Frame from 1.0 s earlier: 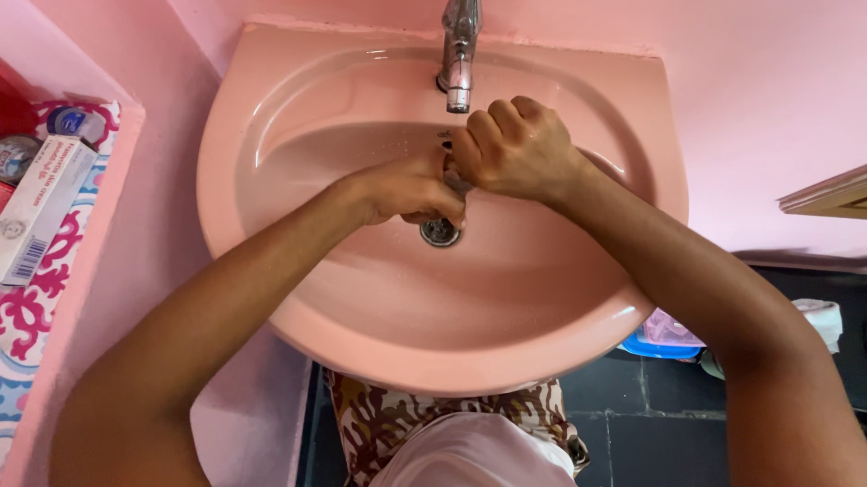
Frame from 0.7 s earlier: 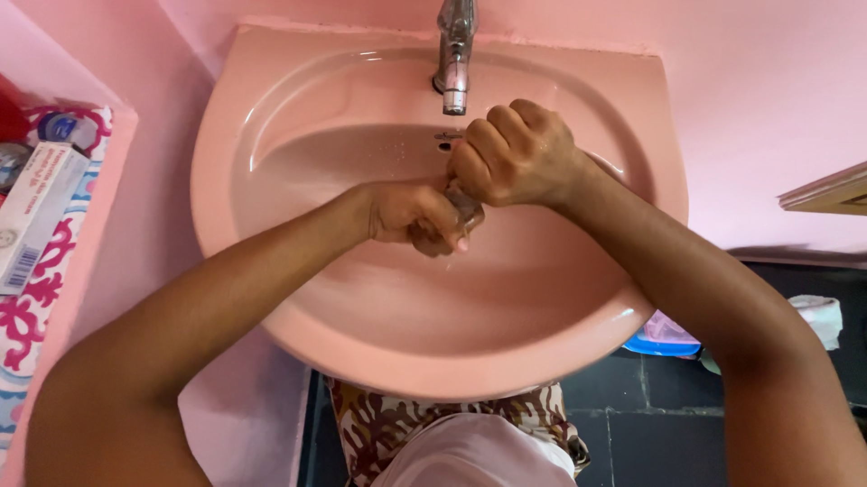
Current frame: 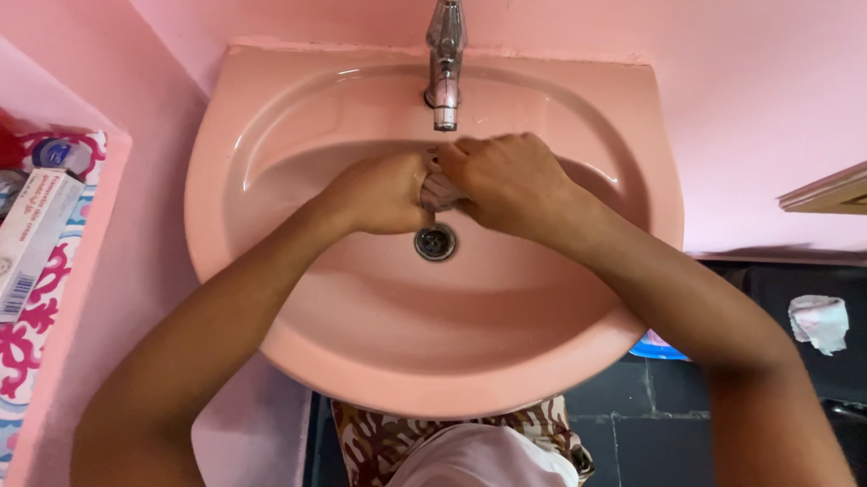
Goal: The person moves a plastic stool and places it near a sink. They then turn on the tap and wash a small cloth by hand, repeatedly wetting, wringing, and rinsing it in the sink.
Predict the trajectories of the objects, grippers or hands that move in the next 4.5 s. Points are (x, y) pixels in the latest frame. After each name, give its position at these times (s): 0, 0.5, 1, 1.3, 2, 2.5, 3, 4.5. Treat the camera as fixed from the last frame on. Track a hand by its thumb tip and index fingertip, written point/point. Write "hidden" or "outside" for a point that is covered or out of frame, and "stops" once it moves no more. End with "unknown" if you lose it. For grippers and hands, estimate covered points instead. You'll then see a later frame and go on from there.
small grey-brown cloth: (438, 187) (439, 200) (441, 198) (433, 210) (431, 243) (440, 283) (427, 276) (407, 102)
left hand: (424, 222)/(429, 204) (418, 180)/(412, 176) (408, 180)/(407, 183) (409, 221)/(405, 214) (425, 284)/(416, 264) (431, 343)/(404, 291) (419, 329)/(389, 302) (372, 72)/(354, 122)
right hand: (463, 199)/(459, 166) (444, 188)/(432, 228) (436, 230)/(455, 214) (435, 220)/(453, 201) (439, 199)/(463, 202) (418, 221)/(453, 232) (406, 230)/(423, 228) (490, 97)/(459, 36)

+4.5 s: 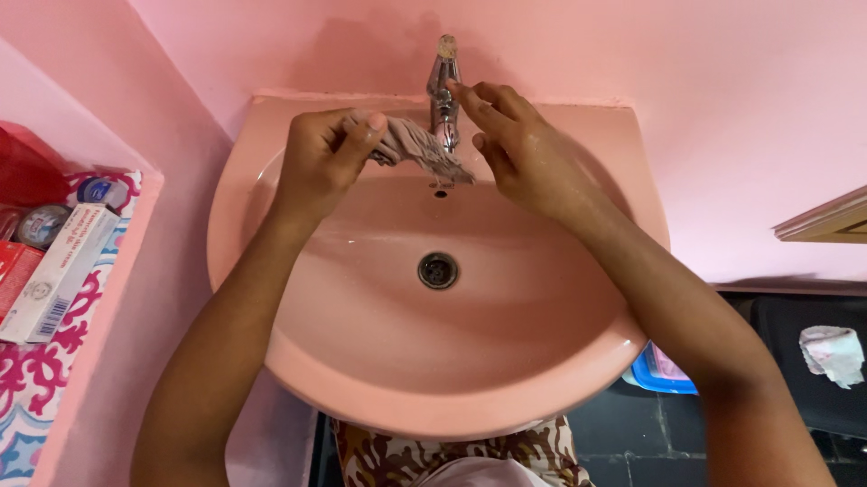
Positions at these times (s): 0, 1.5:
small grey-brown cloth: (409, 142) (467, 186)
left hand: (379, 118)/(362, 160) (433, 186)/(443, 161)
right hand: (483, 137)/(454, 86) (496, 121)/(485, 133)

